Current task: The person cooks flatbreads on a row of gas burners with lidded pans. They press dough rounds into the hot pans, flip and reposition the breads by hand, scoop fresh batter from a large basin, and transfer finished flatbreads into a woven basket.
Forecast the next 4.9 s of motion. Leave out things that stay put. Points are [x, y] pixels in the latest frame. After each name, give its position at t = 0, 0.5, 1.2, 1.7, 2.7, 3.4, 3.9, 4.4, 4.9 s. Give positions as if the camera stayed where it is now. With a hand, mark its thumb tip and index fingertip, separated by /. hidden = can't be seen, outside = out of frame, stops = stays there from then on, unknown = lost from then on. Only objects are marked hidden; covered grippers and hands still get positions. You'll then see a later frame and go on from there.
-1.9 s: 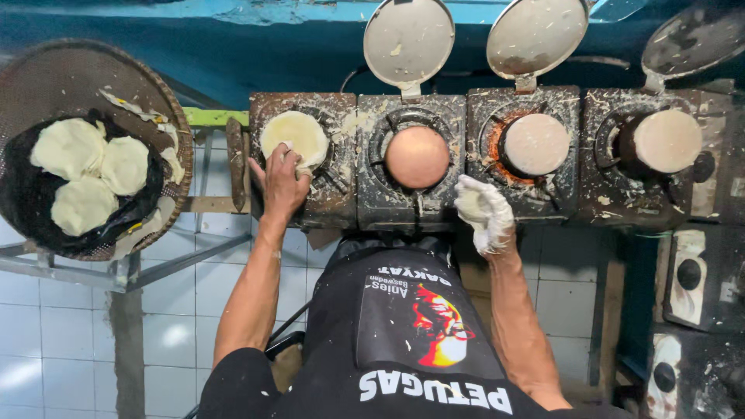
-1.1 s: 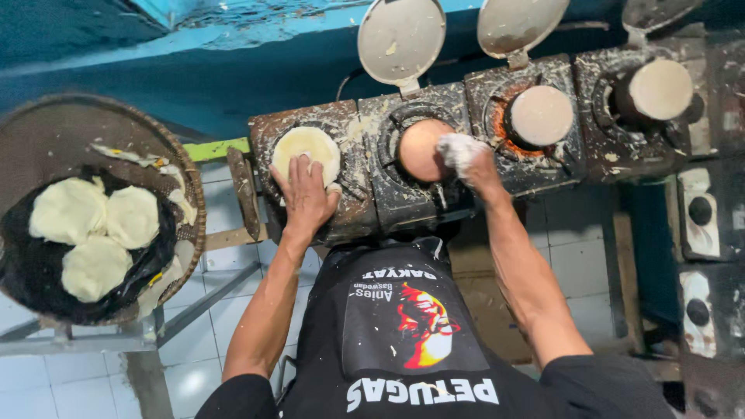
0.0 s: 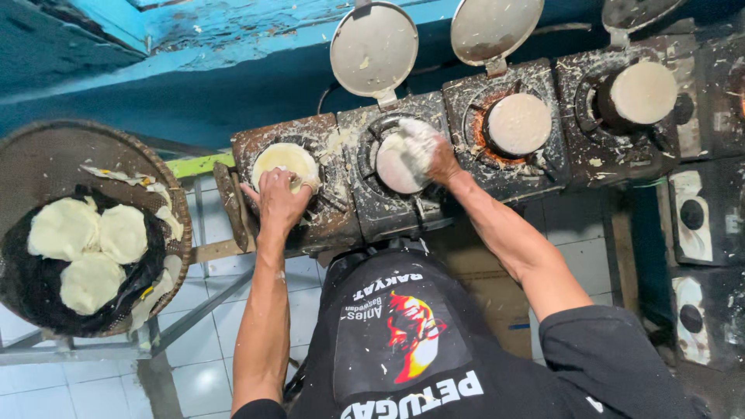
pale round flatbread stack: [285, 170] [282, 172] [280, 173] [255, 176] [136, 228] [121, 235] stops
sticky white dough lump: [412, 149] [434, 154] [486, 173] [471, 196] [315, 208] [328, 202] [288, 173] [296, 178] [317, 166]
left hand: [305, 188]/[294, 180] [298, 171]/[285, 170] [321, 181]/[290, 169] [250, 173]/[254, 167] [132, 254]/[146, 240] [167, 229]/[134, 220] [279, 228]/[284, 199] stops
right hand: [401, 152]/[401, 130] [435, 145]/[429, 135] [501, 146]/[470, 148] [484, 163]/[453, 167] [312, 181]/[299, 181] [340, 178]/[315, 186] [276, 194]/[259, 175] [274, 193]/[274, 166] [297, 167]/[307, 148]

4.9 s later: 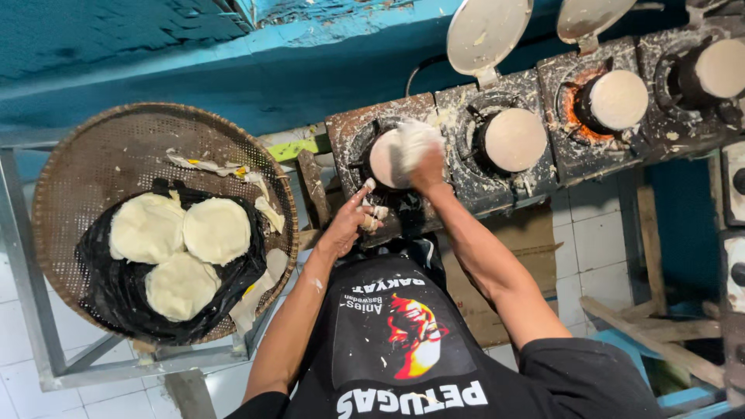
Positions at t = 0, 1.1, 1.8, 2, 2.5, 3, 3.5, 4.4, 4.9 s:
sticky white dough lump: [413, 145] [494, 163] [656, 336] [667, 355] outside outside outside outside outside
left hand: [368, 218]/[370, 187] [372, 214]/[365, 190] [543, 251]/[544, 243] [593, 260]/[597, 256] [678, 260]/[680, 262] outside outside outside outside
right hand: [395, 147]/[400, 127] [535, 144]/[494, 143] [695, 329]/[664, 299] [703, 365]/[683, 334] outside unknown

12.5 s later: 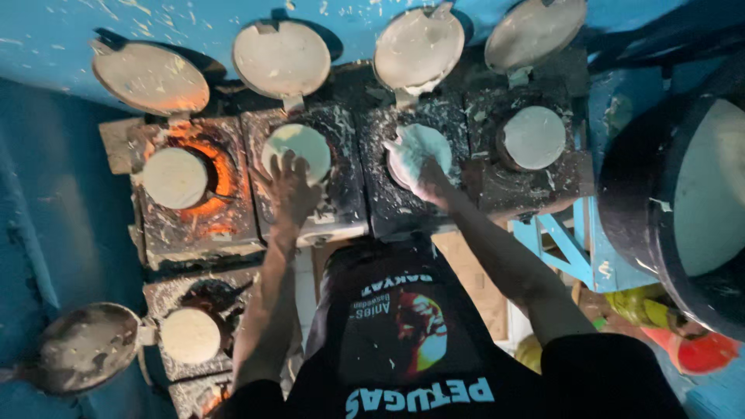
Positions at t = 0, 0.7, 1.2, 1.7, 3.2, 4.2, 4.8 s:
sticky white dough lump: hidden hidden [412, 161] [291, 143] [305, 147] [351, 125] [277, 149]
thin round flatbread: [296, 152] [293, 152] [244, 149] [171, 336] [189, 331] [181, 338] [181, 338]
thin round flatbread: [175, 177] [175, 177] [175, 177] [175, 177] [175, 177] [176, 173] [132, 187]
left hand: [318, 182]/[305, 161] [319, 184]/[302, 157] [240, 178]/[230, 162] [182, 330]/[167, 323] [217, 335]/[193, 324] [224, 176]/[174, 164] [116, 193]/[106, 182]

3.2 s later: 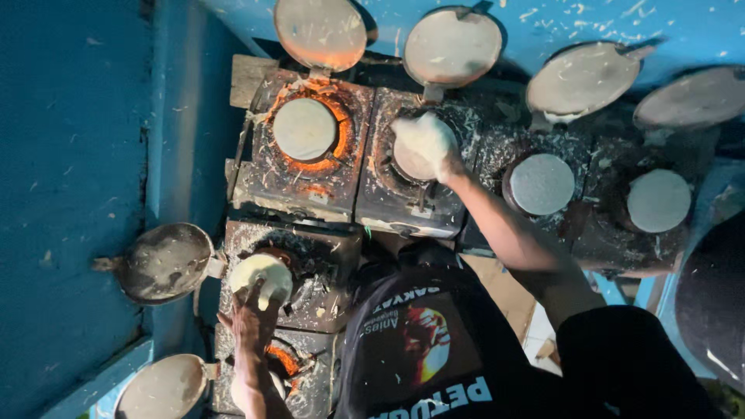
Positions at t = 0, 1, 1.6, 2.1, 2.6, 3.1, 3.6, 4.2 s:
sticky white dough lump: [424, 140] [505, 136] [421, 136] [297, 122] [295, 126] [295, 120] [299, 116] [333, 95]
thin round flatbread: [305, 128] [306, 127] [272, 128] [254, 281] stops
left hand: [284, 292]/[262, 274] [350, 144]/[310, 118] [265, 130]/[258, 116] [272, 290]/[255, 277] [304, 292]/[274, 282] [284, 292]/[266, 281] [266, 300]/[257, 285] [281, 305]/[261, 285]
right hand: [410, 150]/[406, 139] [531, 99]/[506, 105] [444, 92]/[415, 107] [290, 138]/[279, 122] [285, 126]/[279, 106] [285, 135]/[281, 116] [281, 121]/[283, 108] [332, 55]/[321, 55]

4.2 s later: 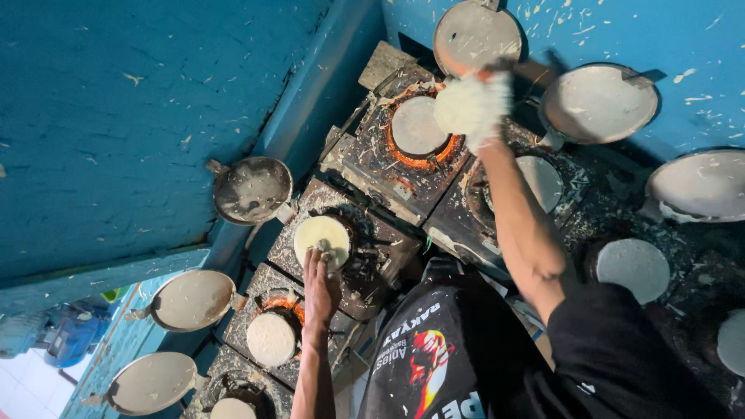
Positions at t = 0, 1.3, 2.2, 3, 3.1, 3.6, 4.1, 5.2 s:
sticky white dough lump: [469, 107] [317, 242] [312, 241] [354, 215] [372, 206] [321, 296] [268, 344] [268, 318]
thin round flatbread: [321, 242] [268, 333] [268, 333] [269, 334] [269, 333] [185, 397] [233, 418] [240, 410]
left hand: [334, 273]/[326, 247] [291, 360]/[277, 345] [301, 352]/[278, 338] [302, 355]/[279, 339] [299, 354]/[282, 339] [199, 418]/[182, 417] outside outside/[252, 413]
right hand: [488, 72]/[476, 68] [308, 244]/[291, 227] [290, 259]/[288, 237] [365, 181]/[346, 197] [365, 189]/[354, 189] [310, 287]/[300, 284] [268, 361]/[248, 351] [255, 328]/[244, 310]

